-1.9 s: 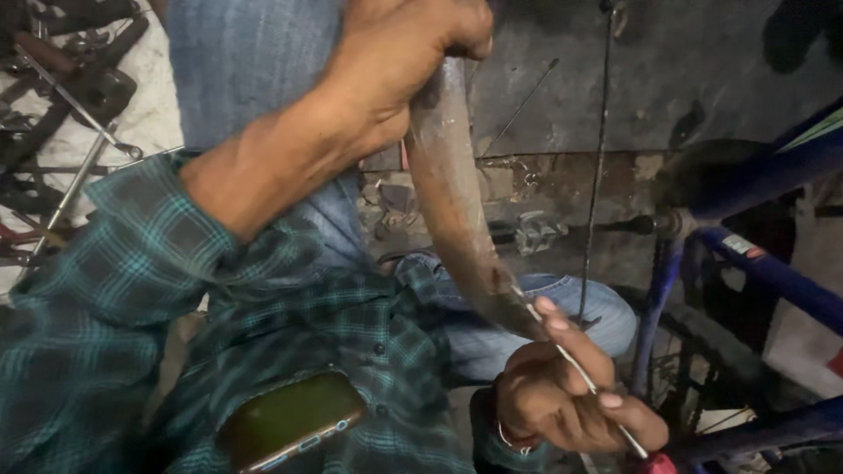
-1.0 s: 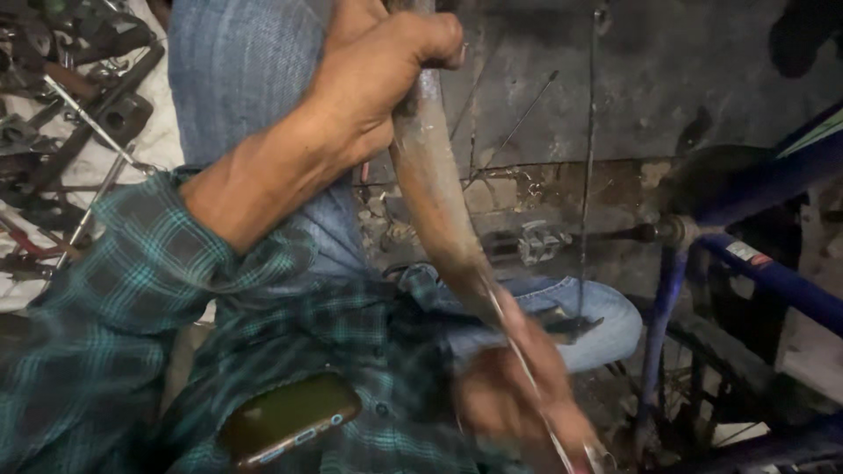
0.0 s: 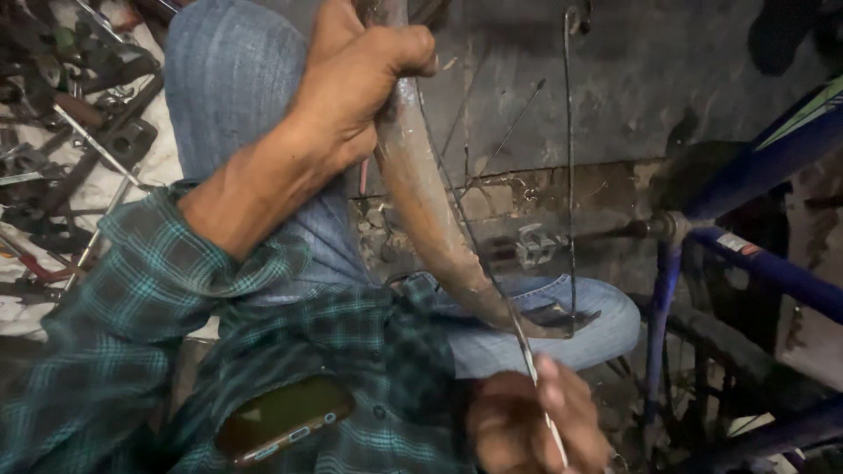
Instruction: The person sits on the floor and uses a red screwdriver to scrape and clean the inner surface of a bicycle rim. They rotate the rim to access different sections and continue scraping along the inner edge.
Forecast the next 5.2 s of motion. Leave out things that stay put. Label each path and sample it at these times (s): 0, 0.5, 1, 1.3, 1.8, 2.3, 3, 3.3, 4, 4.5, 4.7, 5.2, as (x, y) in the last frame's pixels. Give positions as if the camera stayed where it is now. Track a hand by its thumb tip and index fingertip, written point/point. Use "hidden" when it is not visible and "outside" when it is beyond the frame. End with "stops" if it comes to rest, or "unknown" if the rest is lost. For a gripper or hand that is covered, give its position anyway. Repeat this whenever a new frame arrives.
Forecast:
red-handled screwdriver: (553, 432) (532, 417) (543, 423) (652, 377) (480, 229) (516, 220) (514, 216) (520, 258) (456, 300) (729, 389) (703, 379) (676, 394)
left hand: (425, 50)/(408, 20) (431, 54)/outside (430, 58)/outside (428, 60)/outside (434, 65)/outside (439, 59)/outside (440, 56)/outside (447, 49)/outside (446, 56)/outside (448, 53)/outside (447, 44)/outside (443, 47)/outside
right hand: (504, 418)/(560, 410) (488, 363)/(517, 351) (503, 342)/(505, 297) (568, 307)/(568, 300) (450, 268)/(456, 276) (481, 263)/(469, 251) (488, 252)/(470, 256) (509, 280)/(491, 252) (475, 306)/(475, 285) (723, 398)/(730, 374) (645, 359)/(662, 339) (617, 351)/(650, 348)

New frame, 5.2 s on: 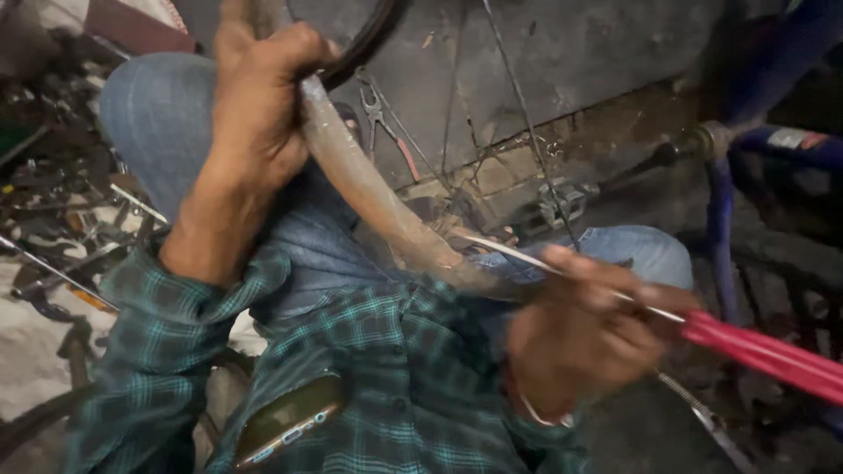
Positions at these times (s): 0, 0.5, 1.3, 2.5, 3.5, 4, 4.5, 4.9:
red-handled screwdriver: (672, 317) (663, 332) (628, 284) (686, 308) (615, 282) (708, 314) (593, 278) (692, 286)
right hand: (596, 287)/(635, 274) (616, 316)/(631, 295) (560, 262)/(598, 261) (593, 275)/(628, 273) (550, 263)/(592, 261) (608, 272)/(630, 280) (569, 268)/(630, 256) (603, 271)/(625, 272)

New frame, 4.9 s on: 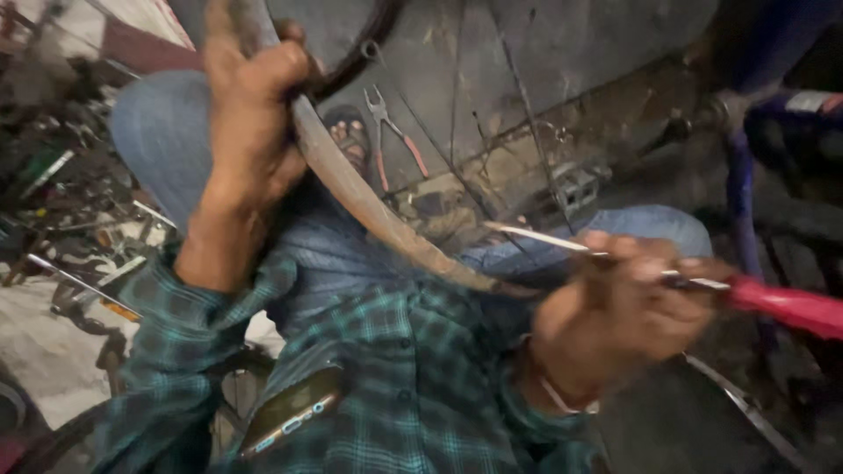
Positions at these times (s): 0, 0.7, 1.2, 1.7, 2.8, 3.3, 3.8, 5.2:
red-handled screwdriver: (705, 283) (708, 276) (629, 252) (604, 243) (701, 298) (462, 264) (478, 254) (809, 372)
left hand: (298, 69)/outside (296, 72)/outside (308, 70)/outside (307, 66)/outside (312, 66)/outside (310, 71)/outside (310, 70)/(276, 8) (288, 53)/outside
right hand: (609, 270)/(633, 270) (612, 239)/(636, 236) (587, 236)/(615, 229) (565, 242)/(592, 234) (620, 257)/(631, 236) (453, 279)/(430, 251) (473, 266)/(453, 246) (693, 356)/(751, 343)

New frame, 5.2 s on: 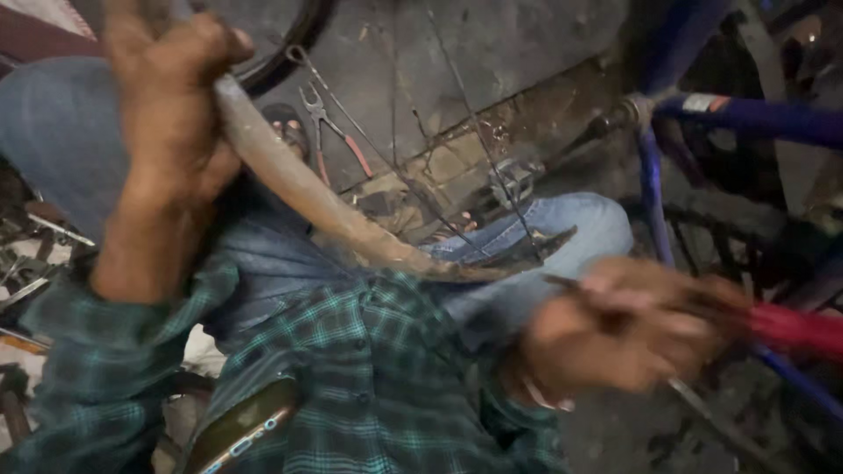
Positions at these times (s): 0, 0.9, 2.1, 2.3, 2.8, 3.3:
red-handled screwdriver: (731, 316) (678, 356) (639, 328) (639, 338) (616, 347) (654, 369)
rusty curved bicycle rim (mudguard) with wire stays: (283, 171) (241, 159) (253, 145) stops
left hand: (224, 42)/outside outside/(175, 11) outside outside outside/(195, 10) outside
right hand: (637, 316)/(684, 297) (598, 300)/(686, 319) (573, 282)/(613, 289) (569, 294)/(611, 299) (566, 299)/(605, 308) (598, 311)/(626, 317)

